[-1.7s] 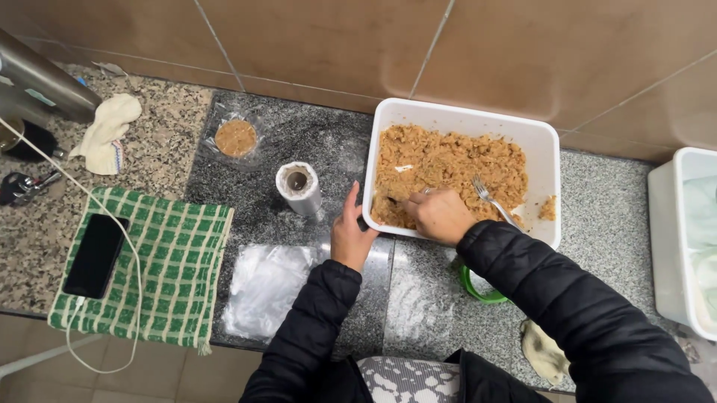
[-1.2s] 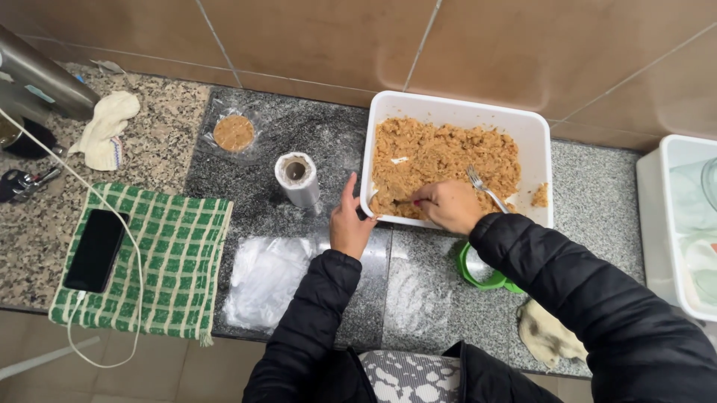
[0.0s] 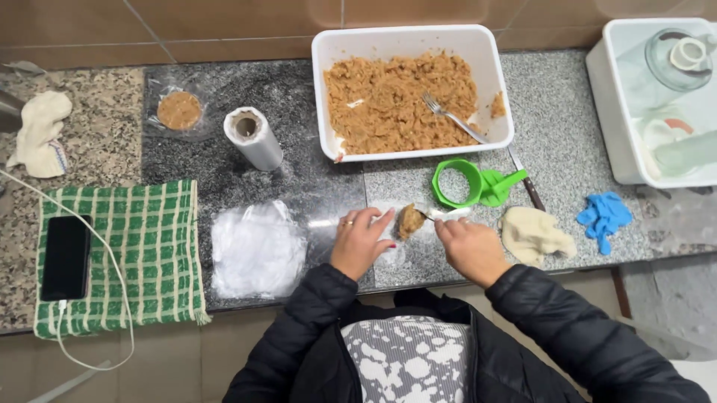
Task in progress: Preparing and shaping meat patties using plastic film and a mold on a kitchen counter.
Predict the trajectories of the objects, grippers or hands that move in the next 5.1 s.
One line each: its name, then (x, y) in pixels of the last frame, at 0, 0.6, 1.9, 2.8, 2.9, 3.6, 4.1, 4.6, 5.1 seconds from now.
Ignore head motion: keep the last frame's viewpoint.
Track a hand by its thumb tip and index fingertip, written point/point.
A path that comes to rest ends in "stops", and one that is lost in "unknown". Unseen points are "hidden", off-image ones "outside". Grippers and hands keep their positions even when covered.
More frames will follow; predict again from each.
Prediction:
metal spoon: (431, 218) (425, 225) (444, 142) stops
meat portion / patty: (410, 221) (404, 234) (395, 230) stops
clear plastic sheet: hidden hidden hidden hidden hidden (264, 257) (346, 297) (400, 293) (376, 247)
left hand: (392, 247)/(392, 211) (398, 256)/(399, 225) (515, 258)/(535, 227) (419, 263)/(410, 258) (348, 274)/(341, 272) (263, 285)/(234, 241) (330, 303)/(332, 288) (382, 287)/(378, 276) (347, 225)/(345, 227)
right hand: (452, 239)/(440, 220) (441, 251)/(432, 228) (594, 189)/(581, 172) (429, 232)/(427, 222) (359, 247)/(358, 240) (296, 246)/(293, 253) (371, 270)/(367, 273) (427, 263)/(423, 265) (396, 216)/(402, 216)

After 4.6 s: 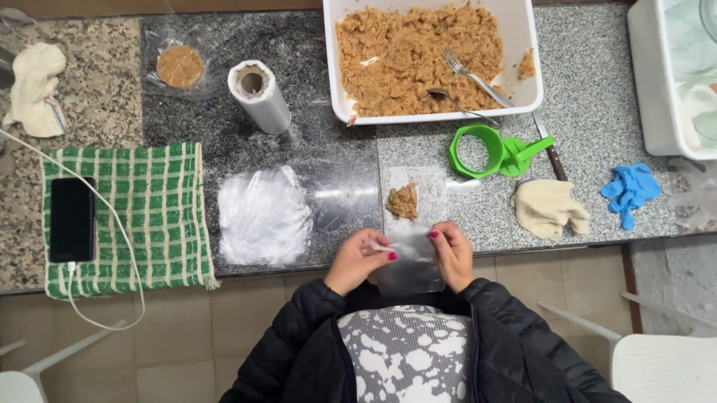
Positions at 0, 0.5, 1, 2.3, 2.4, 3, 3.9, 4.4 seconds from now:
meat portion / patty: (402, 201) (402, 201) (402, 201) (402, 201) (402, 201) (402, 201) (395, 200) (443, 171)
clear plastic sheet: (408, 262) (384, 215) (408, 205) (411, 201) (410, 201) (431, 218) (383, 249) (381, 250)
left hand: (389, 255)/(386, 245) (355, 193)/(352, 195) (390, 184)/(380, 186) (387, 188)/(373, 178) (384, 188)/(370, 179) (380, 188)/(376, 157) (369, 239)/(380, 224) (362, 245)/(378, 220)
right hand: (435, 232)/(432, 234) (405, 184)/(413, 184) (431, 180)/(442, 181) (440, 181)/(447, 180) (441, 181)/(448, 181) (434, 193)/(438, 191) (395, 220)/(399, 181) (446, 176)/(446, 161)

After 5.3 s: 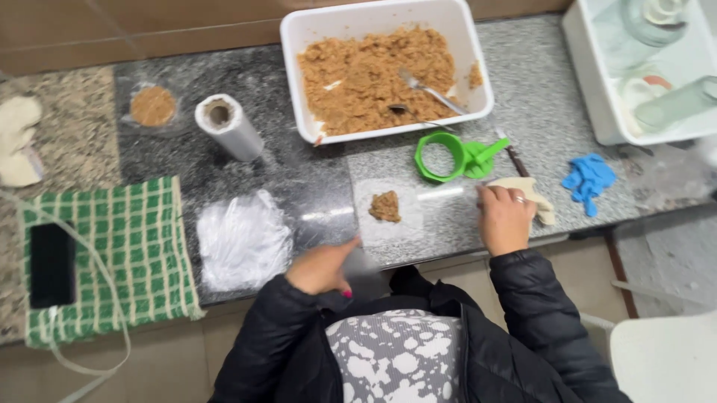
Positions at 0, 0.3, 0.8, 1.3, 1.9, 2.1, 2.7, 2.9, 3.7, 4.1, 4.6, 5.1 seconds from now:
green ring mold: (440, 157) (440, 157) (440, 157) (440, 157) (440, 157) (440, 157) (440, 157) (440, 157) (445, 158) (405, 200) (394, 207) (394, 209)
clear plastic sheet: (357, 272) (357, 261) (391, 266) (389, 228) (392, 206) (390, 206) (387, 209) (388, 207) (397, 208) stops
beige cloth: (524, 198) (507, 200) (525, 199) stops
left hand: (347, 291)/(357, 235) (351, 272)/(348, 252) (375, 276)/(393, 241) (374, 218)/(372, 215) (364, 189)/(361, 190) (364, 187)/(361, 184) (358, 194)/(349, 182) (353, 197)/(347, 186) (357, 176)/(353, 158) (402, 248)/(374, 176) (402, 238)/(382, 182) (407, 239)/(383, 181)
right hand: (474, 209)/(473, 192) (509, 209)/(507, 198) (427, 255)/(400, 251) (414, 211)/(409, 213) (415, 179)/(420, 181) (410, 180)/(419, 180) (403, 187)/(416, 185) (404, 184)/(420, 181) (449, 189)/(450, 167) (433, 231)/(420, 216) (410, 239)/(403, 219) (463, 207)/(458, 178)

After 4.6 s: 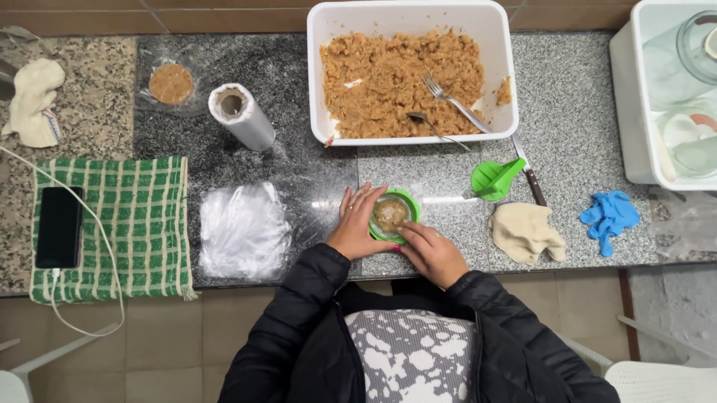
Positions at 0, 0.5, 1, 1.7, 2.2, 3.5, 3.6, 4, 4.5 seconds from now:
green ring mold: (393, 215) (394, 216) (393, 214) (385, 208) (386, 210) (372, 189) (339, 170) (318, 164) (318, 164)
green press with handle: (495, 179) (495, 179) (414, 210) (392, 207) (396, 209) (476, 174) stops
left hand: (397, 248)/(384, 188) (402, 249)/(386, 186) (401, 244)/(384, 182) (397, 238)/(383, 179) (397, 238)/(383, 181) (383, 221)/(353, 166) (361, 200)/(320, 155) (368, 197)/(378, 179) (371, 186)/(371, 182)
right hand: (404, 250)/(400, 230) (464, 224)/(463, 194) (421, 232)/(423, 217) (383, 231)/(391, 223) (383, 234)/(393, 224) (452, 206)/(463, 190) (450, 217)/(456, 210) (424, 245)/(443, 241) (428, 233)/(440, 229)

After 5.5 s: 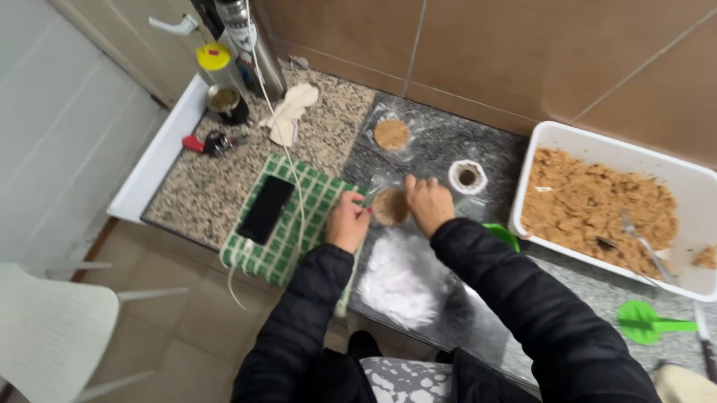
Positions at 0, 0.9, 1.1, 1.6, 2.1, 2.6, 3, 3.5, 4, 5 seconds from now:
metal spoon: (623, 260) (623, 260) (623, 260) (623, 260) (623, 260) (623, 260) (623, 260) (623, 260) (612, 250) (555, 186)
meat portion / patty: (390, 206) (398, 185) stops
clear plastic sheet: (389, 207) (398, 187) stops
clear plastic sheet: (389, 204) (400, 185) stops
clear plastic sheet: hidden hidden (409, 274) (421, 288) (422, 294) (533, 337) (566, 348) (586, 348) (574, 333) (574, 333)
left hand: (366, 210)/(359, 198) (384, 249)/(375, 240) (408, 270)/(399, 229) (403, 273)/(408, 272) (400, 275)/(405, 276) (406, 279)/(394, 239) (545, 353)/(563, 339) (549, 370)/(572, 322) (545, 278)/(543, 233) (515, 234)/(534, 202)
right hand: (416, 195)/(416, 188) (415, 279)/(424, 277) (421, 279)/(430, 276) (444, 300)/(450, 294) (457, 298)/(454, 295) (571, 338)/(574, 340) (591, 350)/(616, 351) (620, 371)/(639, 360) (652, 271)/(649, 270) (585, 197)/(578, 181)

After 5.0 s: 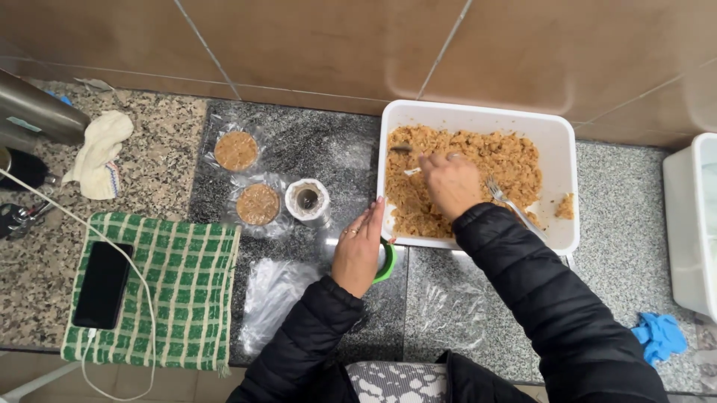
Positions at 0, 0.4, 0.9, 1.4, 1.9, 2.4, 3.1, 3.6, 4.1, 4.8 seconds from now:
metal spoon: (417, 153) (412, 178) (427, 174) (440, 187) (441, 196) (420, 161) (417, 218) (437, 218) (485, 301) (485, 302)
lump of meat mixture: hidden hidden hidden hidden hidden hidden hidden (412, 224) (469, 314) (473, 329)
left hand: (370, 235)/(376, 198) (379, 241)/(376, 198) (388, 259)/(388, 234) (377, 219)/(380, 211) (367, 209)/(371, 190) (404, 250)/(380, 202) (407, 250)/(379, 208) (407, 254)/(380, 207) (420, 318)/(427, 278) (460, 337)/(457, 323)
right hand: (433, 170)/(424, 154) (435, 199)/(418, 184) (455, 201)/(435, 182) (469, 217)/(452, 198) (471, 222)/(453, 206) (444, 189)/(431, 169) (440, 233)/(427, 224) (456, 220)/(446, 220) (523, 331)/(506, 321) (523, 347)/(505, 328)

